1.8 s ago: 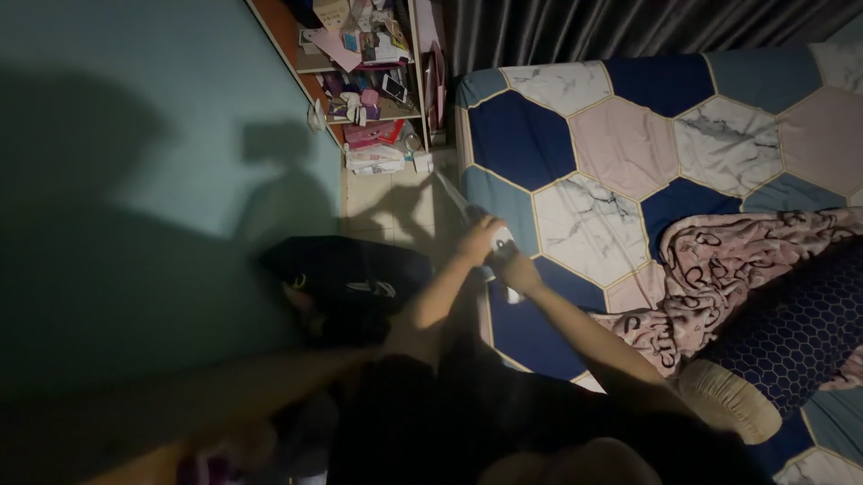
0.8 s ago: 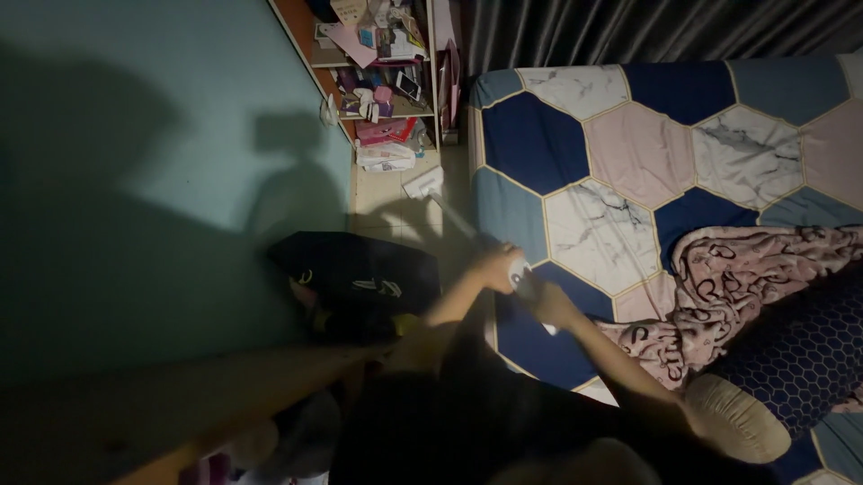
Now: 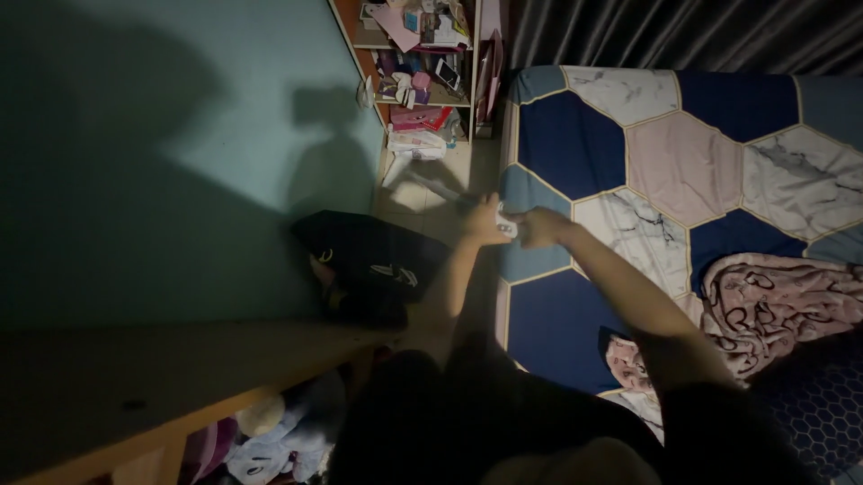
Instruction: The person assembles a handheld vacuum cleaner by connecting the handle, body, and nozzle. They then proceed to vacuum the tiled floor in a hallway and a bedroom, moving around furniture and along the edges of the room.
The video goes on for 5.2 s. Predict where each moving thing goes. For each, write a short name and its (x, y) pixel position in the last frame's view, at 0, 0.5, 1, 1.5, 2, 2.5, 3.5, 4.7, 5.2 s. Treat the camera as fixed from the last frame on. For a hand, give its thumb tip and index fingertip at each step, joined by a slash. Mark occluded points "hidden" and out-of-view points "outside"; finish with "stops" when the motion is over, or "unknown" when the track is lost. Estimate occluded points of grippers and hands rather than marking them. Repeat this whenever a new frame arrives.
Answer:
white stick vacuum cleaner: (475, 210) (536, 247) (501, 240) (527, 245) (551, 331) (510, 436) (486, 430) outside outside
left hand: (509, 239)/(499, 197) (586, 275)/(569, 226) (541, 263)/(531, 217) (580, 263)/(557, 220) (598, 369)/(608, 327) (514, 466)/(522, 424) outside outside outside
right hand: (529, 247)/(502, 214) (623, 278)/(590, 244) (569, 267)/(552, 247) (604, 265)/(585, 246) (598, 381)/(609, 362) outside/(517, 478) (477, 442)/(497, 422) outside outside

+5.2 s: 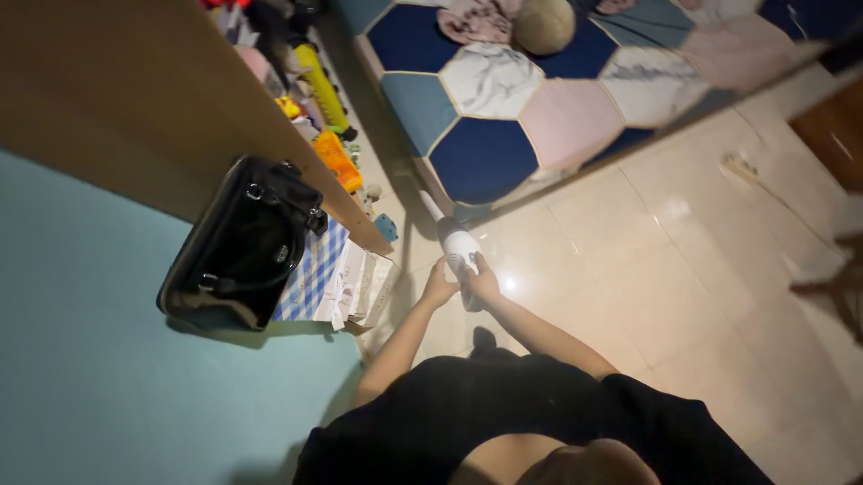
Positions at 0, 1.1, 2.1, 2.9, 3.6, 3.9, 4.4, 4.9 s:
white stick vacuum cleaner: (454, 240) (513, 412) (512, 328) (511, 271) (522, 241) (560, 189) (610, 171) (579, 180)
left hand: (468, 281)/(450, 250) (520, 462)/(525, 401) (492, 357)/(497, 327) (472, 333)/(492, 316) (495, 288)/(503, 270) (503, 247)/(508, 236) (535, 197)/(539, 194) (558, 201)/(563, 204)
right hand: (468, 268)/(477, 252) (525, 473)/(544, 450) (510, 376)/(532, 360) (503, 292)/(500, 290) (516, 259)/(504, 267) (547, 196)/(536, 205) (597, 184)/(581, 197) (563, 202)/(556, 217)

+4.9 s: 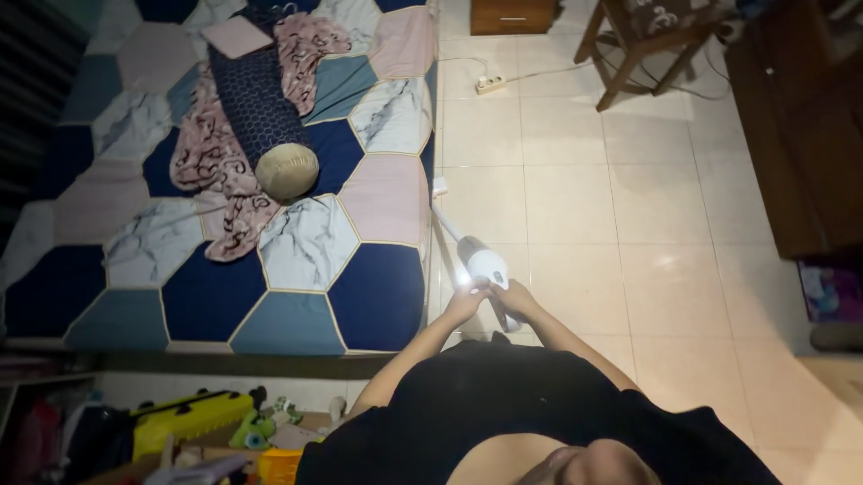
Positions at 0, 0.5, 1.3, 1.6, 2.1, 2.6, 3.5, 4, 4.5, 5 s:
white stick vacuum cleaner: (476, 256) (480, 295) (483, 303) (532, 370) (511, 322) (550, 383) (608, 417) (569, 401) (639, 423) (599, 369)
left hand: (489, 290)/(491, 282) (478, 329)/(475, 301) (489, 343)/(486, 301) (520, 392)/(540, 359) (518, 369)/(522, 323) (538, 416)/(559, 370) (636, 468)/(639, 408) (614, 455)/(591, 387) outside/(668, 421) (619, 441)/(626, 394)
right hand: (490, 282)/(495, 290) (497, 333)/(508, 333) (497, 346)/(514, 340) (562, 430)/(577, 427) (521, 370)/(537, 367) (583, 452)/(603, 443) outside/(679, 466) (609, 456)/(613, 428) outside/(678, 469) (616, 412)/(617, 400)

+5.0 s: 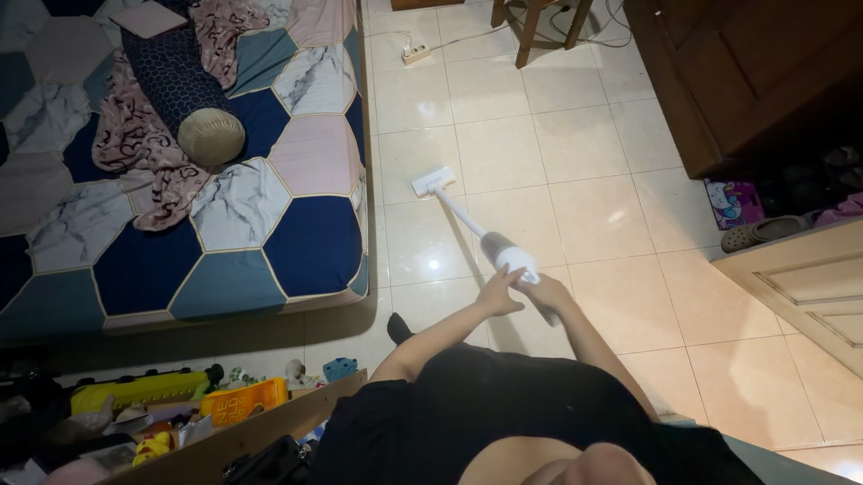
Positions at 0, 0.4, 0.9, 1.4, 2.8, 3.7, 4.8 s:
white stick vacuum cleaner: (500, 251) (524, 267) (460, 164) (486, 180) (416, 79) (414, 31) outside
left hand: (523, 308)/(525, 267) (539, 322)/(547, 281) (477, 236)/(472, 213) (462, 193)/(464, 179) (421, 134)/(419, 128) (428, 76)/(426, 74) outside/(366, 2)
right hand: (516, 281)/(522, 278) (551, 300)/(554, 301) (463, 181)/(478, 196) (510, 201)/(523, 215) (422, 92)/(439, 111) (425, 40)/(432, 62) outside

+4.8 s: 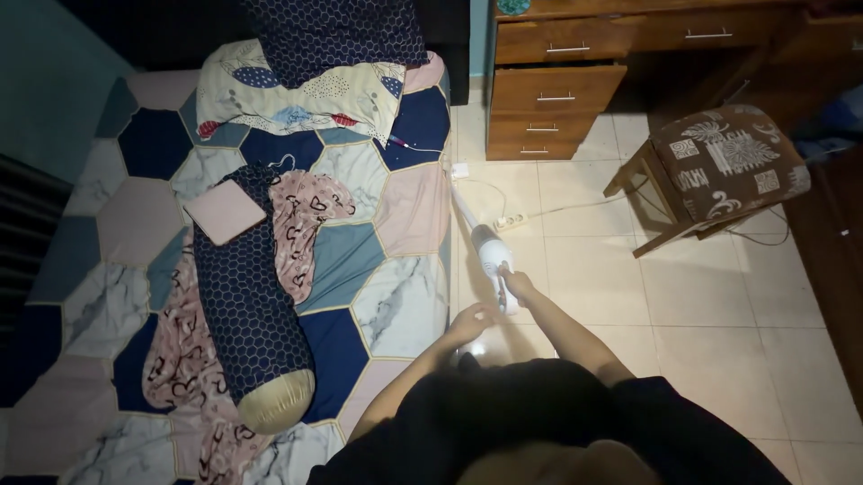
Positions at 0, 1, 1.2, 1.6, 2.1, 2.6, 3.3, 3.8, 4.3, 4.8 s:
white stick vacuum cleaner: (487, 244) (481, 165) (486, 149) (489, 127) (489, 124) (489, 119) (500, 151) (506, 168) (502, 228) (504, 262)
left hand: (497, 318)/(496, 308) (481, 213)/(480, 204) (485, 201)/(484, 195) (500, 186)/(491, 171) (487, 174)/(481, 166) (496, 164)/(496, 156) (504, 178)/(499, 176) (508, 195)/(505, 189) (504, 254)/(502, 237) (519, 301)/(513, 261)
right hand: (495, 260)/(494, 280) (492, 174)/(479, 191) (497, 158)/(486, 178) (494, 134)/(490, 156) (488, 141)/(494, 162) (491, 133)/(497, 155) (511, 175)/(514, 196) (515, 186)/(518, 209) (518, 258)/(519, 275) (520, 295)/(531, 305)

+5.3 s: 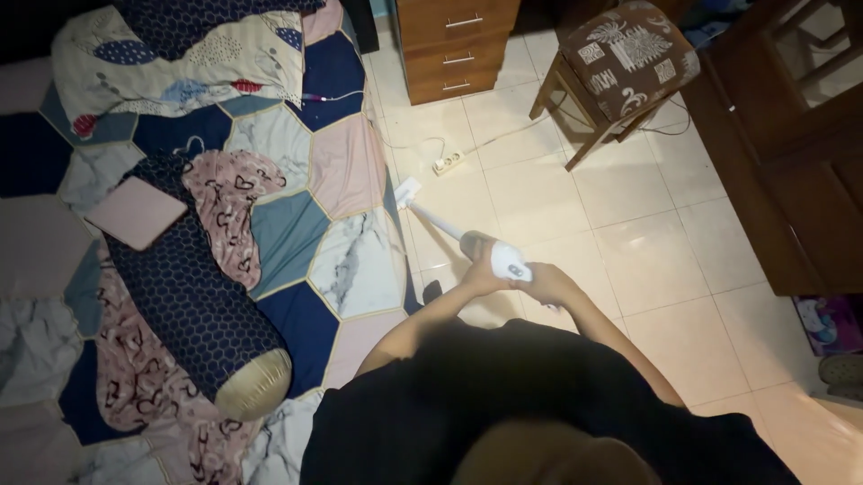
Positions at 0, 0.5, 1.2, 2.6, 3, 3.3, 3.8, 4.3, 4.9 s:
white stick vacuum cleaner: (481, 249) (562, 316) (541, 264) (546, 197) (529, 155) (528, 126) (533, 84) (537, 68) (505, 72)
left hand: (515, 286)/(494, 239) (598, 372)/(581, 309) (561, 310)/(553, 256) (562, 242)/(556, 193) (543, 205)/(540, 158) (543, 172)/(536, 128) (558, 121)/(566, 97) (563, 85)/(555, 51) (517, 97)/(514, 72)
right hand: (514, 286)/(524, 279) (603, 367)/(611, 365) (556, 306)/(568, 301) (566, 234)/(573, 221) (540, 194)/(559, 180) (538, 158)/(554, 145) (575, 113)/(565, 90) (574, 94)/(568, 100) (527, 87)/(523, 94)

